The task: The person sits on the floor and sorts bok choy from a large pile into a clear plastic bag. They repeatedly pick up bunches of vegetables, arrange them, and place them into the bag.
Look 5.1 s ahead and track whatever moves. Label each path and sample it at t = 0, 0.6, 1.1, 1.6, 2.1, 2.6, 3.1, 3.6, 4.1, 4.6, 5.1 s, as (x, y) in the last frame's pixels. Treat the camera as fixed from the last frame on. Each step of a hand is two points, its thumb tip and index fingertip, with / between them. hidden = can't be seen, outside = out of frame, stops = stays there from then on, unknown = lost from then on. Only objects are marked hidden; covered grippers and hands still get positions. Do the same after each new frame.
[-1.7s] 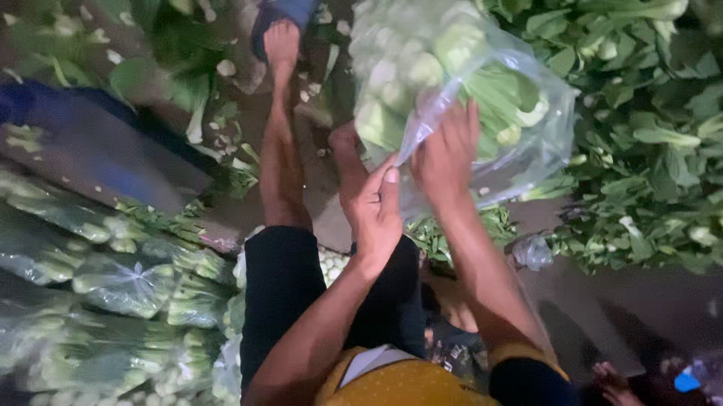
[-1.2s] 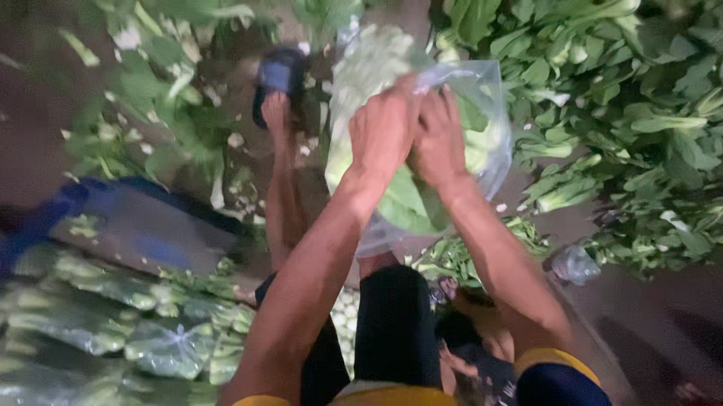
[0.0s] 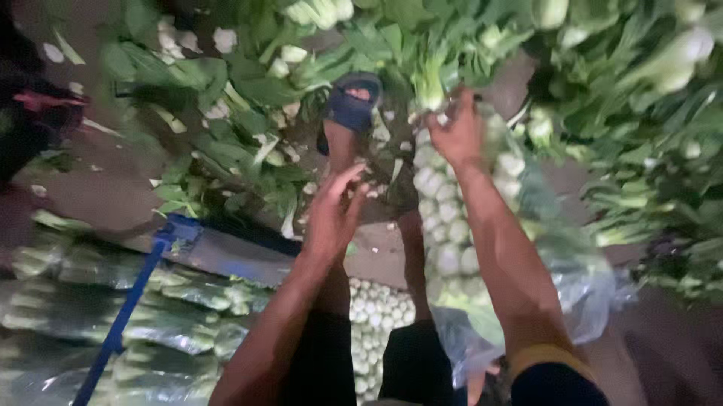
fan-shaped bunch of bok choy: hidden hidden (372, 135) (285, 122) (344, 111) (295, 68) (256, 55) (386, 84) (352, 93) (280, 90) (374, 98)
left hand: (365, 194)/(361, 168) (365, 150)/(367, 121) (391, 142)/(376, 102) (333, 130)/(294, 78) (401, 133)/(374, 90) (350, 107)/(315, 53) (296, 64)/(245, 26) (385, 118)/(331, 32) (386, 127)/(358, 70) (307, 110)/(273, 63) (384, 131)/(345, 81)
right hand: (427, 106)/(449, 90) (426, 80)/(466, 43) (415, 94)/(429, 74) (447, 40)/outside (422, 103)/(456, 21) (311, 10)/outside outside (407, 94)/(480, 25) (403, 103)/(396, 47) outside (455, 72)/(481, 14)

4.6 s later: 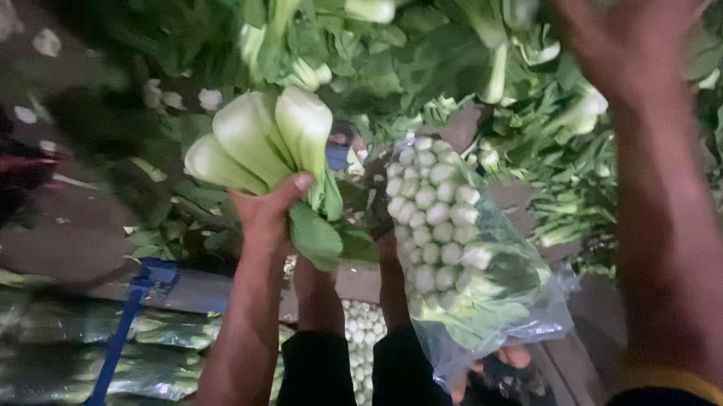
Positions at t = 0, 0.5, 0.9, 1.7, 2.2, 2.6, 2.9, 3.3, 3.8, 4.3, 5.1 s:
clear plastic bag of bok choy: (469, 254) (469, 254) (469, 254) (469, 254) (469, 254) (469, 254) (435, 256) (424, 270) (428, 275) (394, 258) (375, 213)
fan-shaped bunch of bok choy: (280, 160) (361, 168) (337, 191) (289, 175) (456, 320) (409, 366) (444, 361) (472, 307) (489, 315) (461, 300) hidden
left hand: (306, 177)/(271, 136) (369, 192)/(333, 149) (356, 217)/(328, 184) (314, 206)/(283, 165) (457, 348)/(434, 299) (410, 397)/(410, 376) (441, 389)/(442, 357) (461, 329)/(473, 300) (506, 303)/(509, 282) (477, 281)/(485, 260) (495, 271)/(512, 258)
right hand: (560, 28)/(583, 5) (422, 157)/(435, 111) (385, 174)/(385, 142) (600, 71)/(654, 27) (519, 335)/(529, 300) (475, 399)/(466, 358) (488, 314)/(471, 304) (513, 330)/(506, 329) (533, 345)/(519, 345) (537, 346)/(522, 344) (523, 355)/(521, 339)

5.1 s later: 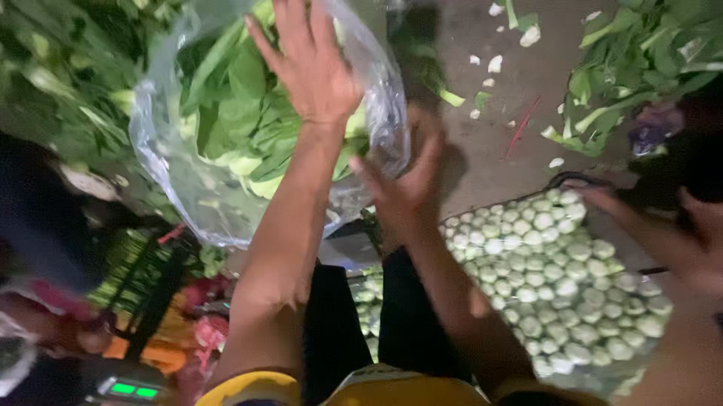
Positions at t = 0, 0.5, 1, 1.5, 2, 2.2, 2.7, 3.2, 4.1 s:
clear plastic bag of bok choy: (265, 113) (248, 112) (257, 114) (279, 110) (282, 31) (280, 66) (307, 255) (307, 294) (316, 281)
left hand: (345, 42)/outside (326, 166)/(323, 150) (347, 172)/(339, 141) (267, 129)/(232, 111) (178, 180)/(157, 164) (207, 231)/(192, 222) (312, 390)/(313, 375) (326, 391)/(329, 377) (320, 370)/(317, 371)
right hand: (364, 139)/(388, 110) (340, 205)/(345, 196) (332, 204)/(332, 196) (362, 157)/(370, 152) (354, 39)/(394, 40) (329, 62)/(359, 55) (241, 325)/(260, 310) (240, 362)/(252, 353) (273, 393)/(272, 384)

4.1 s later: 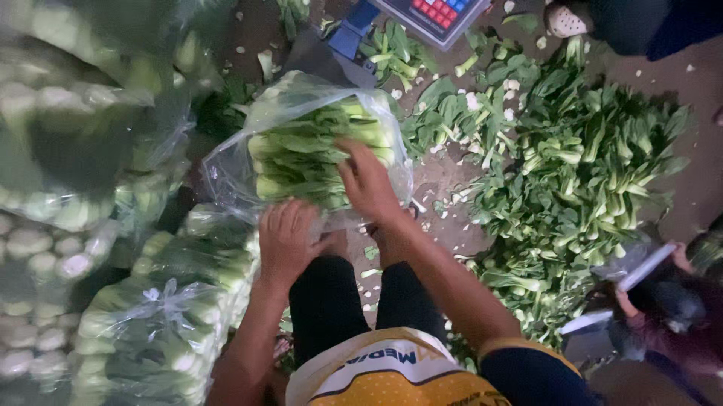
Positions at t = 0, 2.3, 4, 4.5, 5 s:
small bunch of bok choy: hidden (522, 192) (469, 239) (471, 237) (486, 236)
left hand: (318, 234)/(307, 212) (530, 199)/(523, 188) (478, 247)/(468, 235) (481, 248)/(465, 227) (493, 250)/(484, 235)
right hand: (342, 159)/(337, 140) (564, 203)/(567, 199) (538, 215)/(530, 212) (591, 316)/(592, 315) (587, 269)/(586, 272)

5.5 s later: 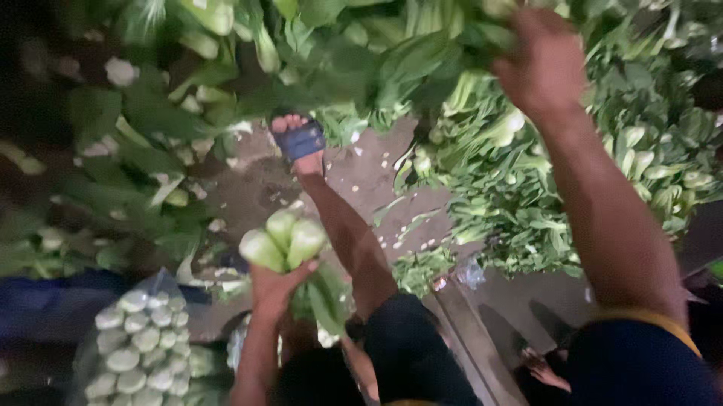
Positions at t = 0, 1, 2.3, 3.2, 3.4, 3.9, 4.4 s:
small bunch of bok choy: (289, 254) (313, 204) (249, 241) (141, 401) (176, 397) (200, 366) (223, 390)
pair of bok choy heads: hidden (443, 146) (187, 307) outside outside outside outside
left hand: (313, 264)/(293, 239) (353, 219)/(322, 188) outside/(154, 384) outside outside outside outside
right hand: (509, 66)/(513, 24) (447, 177)/(480, 134) (171, 400)/(95, 370) outside outside outside outside

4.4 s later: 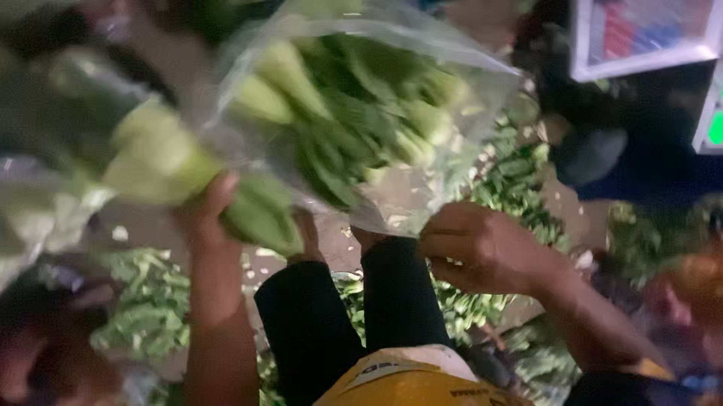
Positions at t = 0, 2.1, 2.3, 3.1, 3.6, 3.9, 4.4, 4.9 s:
clear plastic bag of bok choy: (361, 113) (373, 95) (351, 97) (295, 103) stops
small bunch of bok choy: (186, 175) (318, 109) (327, 62) (323, 58) hidden hidden hidden hidden
right hand: (429, 258)/(421, 252) (343, 27)/outside (360, 54)/(389, 6) (419, 292)/(422, 286) (441, 307)/(444, 302) (451, 310)/(450, 308) (460, 284)/(461, 285) (469, 305)/(477, 311)

